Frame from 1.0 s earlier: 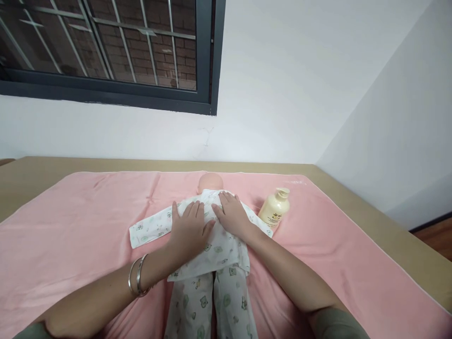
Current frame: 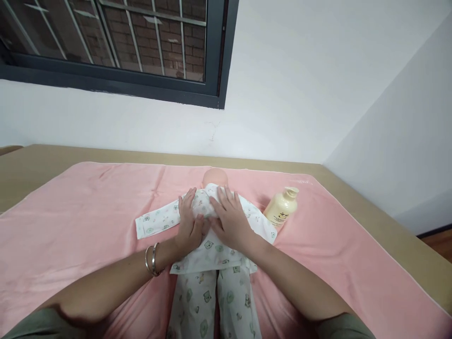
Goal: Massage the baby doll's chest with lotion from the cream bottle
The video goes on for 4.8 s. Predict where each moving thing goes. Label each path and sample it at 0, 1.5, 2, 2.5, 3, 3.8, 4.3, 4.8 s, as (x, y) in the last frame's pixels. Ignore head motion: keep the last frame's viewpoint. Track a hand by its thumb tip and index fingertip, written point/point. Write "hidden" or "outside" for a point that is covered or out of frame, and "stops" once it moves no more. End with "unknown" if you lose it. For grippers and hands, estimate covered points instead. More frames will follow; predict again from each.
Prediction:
left hand: (200, 214)/(195, 192) (192, 209)/(186, 193) (194, 209)/(187, 193) (194, 209)/(185, 193) (185, 188)/(192, 191) (198, 195)/(201, 193) (199, 197)/(203, 193) (208, 219)/(208, 198)
right hand: (211, 217)/(209, 198) (213, 260)/(212, 260) (215, 259)/(213, 260) (217, 261)/(212, 263) (206, 264)/(207, 264) (208, 287)/(198, 288) (240, 269)/(233, 269) (233, 216)/(231, 199)

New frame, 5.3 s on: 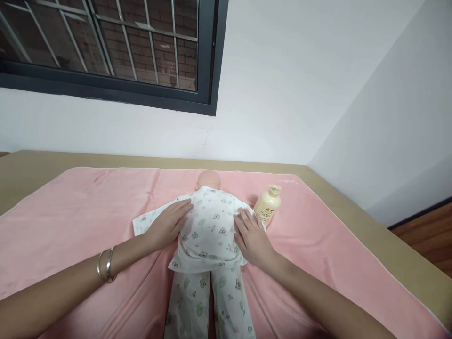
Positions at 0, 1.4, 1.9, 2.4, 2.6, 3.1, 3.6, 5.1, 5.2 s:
left hand: (188, 215)/(197, 203) (201, 169)/(219, 172) (195, 189)/(209, 181) (207, 213)/(233, 215) (211, 216)/(241, 228) (210, 238)/(222, 229) (206, 262)/(220, 262) (206, 260)/(213, 260) (205, 260)/(212, 262)
right hand: (236, 229)/(232, 212) (224, 177)/(225, 159) (181, 222)/(187, 188) (200, 258)/(201, 221) (207, 244)/(209, 210) (229, 202)/(231, 181) (201, 221)/(196, 204) (205, 207)/(203, 191) (200, 209)/(199, 192)

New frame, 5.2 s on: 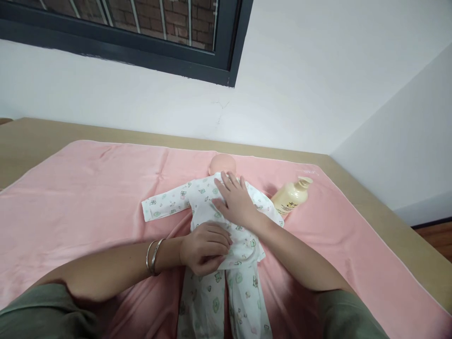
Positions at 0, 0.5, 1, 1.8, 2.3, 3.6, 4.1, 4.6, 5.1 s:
left hand: (222, 258)/(231, 262) (223, 258)/(232, 262) (226, 251)/(230, 259) (215, 178)/(219, 182) (210, 178)/(214, 178) (206, 177)/(200, 195) (206, 177)/(211, 172) (205, 188)/(200, 164) (209, 181)/(212, 175)
right hand: (214, 199)/(214, 180) (218, 199)/(215, 182) (241, 229)/(230, 218) (251, 180)/(244, 171) (253, 185)/(245, 177) (239, 196)/(247, 211) (249, 180)/(240, 176) (245, 194)/(241, 189) (220, 197)/(214, 182)

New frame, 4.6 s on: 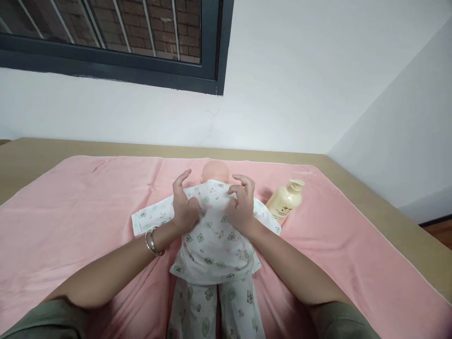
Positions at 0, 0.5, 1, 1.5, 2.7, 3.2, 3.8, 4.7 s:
left hand: (195, 197)/(187, 173) (199, 189)/(201, 183) (199, 188)/(204, 184) (201, 189)/(206, 184) (204, 196)/(202, 179) (198, 193)/(201, 182) stops
right hand: (236, 200)/(230, 195) (210, 205)/(204, 189) (212, 218)/(205, 196) (218, 220)/(211, 200) (214, 205)/(213, 187) (206, 218)/(202, 198) (211, 204)/(216, 186) (208, 209)/(204, 195)

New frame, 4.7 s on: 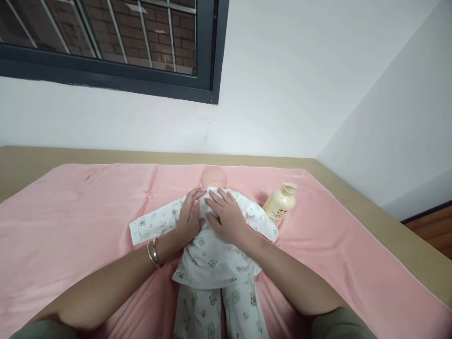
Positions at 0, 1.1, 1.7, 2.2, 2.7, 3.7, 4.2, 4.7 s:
left hand: (196, 201)/(201, 189) (199, 202)/(202, 188) (197, 202)/(202, 189) (200, 201)/(204, 190) (207, 203)/(207, 191) (212, 211)/(212, 197) (210, 215)/(209, 204) (209, 196)/(209, 192)
right hand: (208, 215)/(203, 201) (203, 221)/(193, 212) (211, 205)/(206, 197) (218, 211)/(207, 204) (220, 200)/(222, 188) (223, 197)/(222, 189) (220, 196)/(225, 186) (223, 195)/(226, 185)

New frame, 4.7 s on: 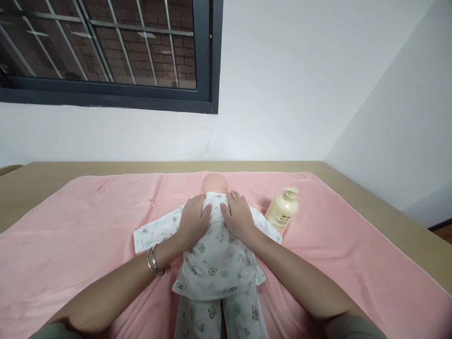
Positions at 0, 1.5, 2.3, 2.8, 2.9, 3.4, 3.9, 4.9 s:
left hand: (209, 203)/(209, 198) (208, 211)/(208, 201) (210, 213)/(211, 200) (207, 204)/(209, 197) (207, 204)/(209, 197) (209, 210)/(209, 198) (212, 217)/(211, 203) (213, 208)/(213, 198)
right hand: (222, 201)/(227, 191) (218, 215)/(219, 201) (228, 203)/(225, 195) (220, 205)/(224, 192) (220, 203)/(224, 190) (224, 197)/(223, 194) (228, 199)/(230, 194) (220, 200)/(216, 192)

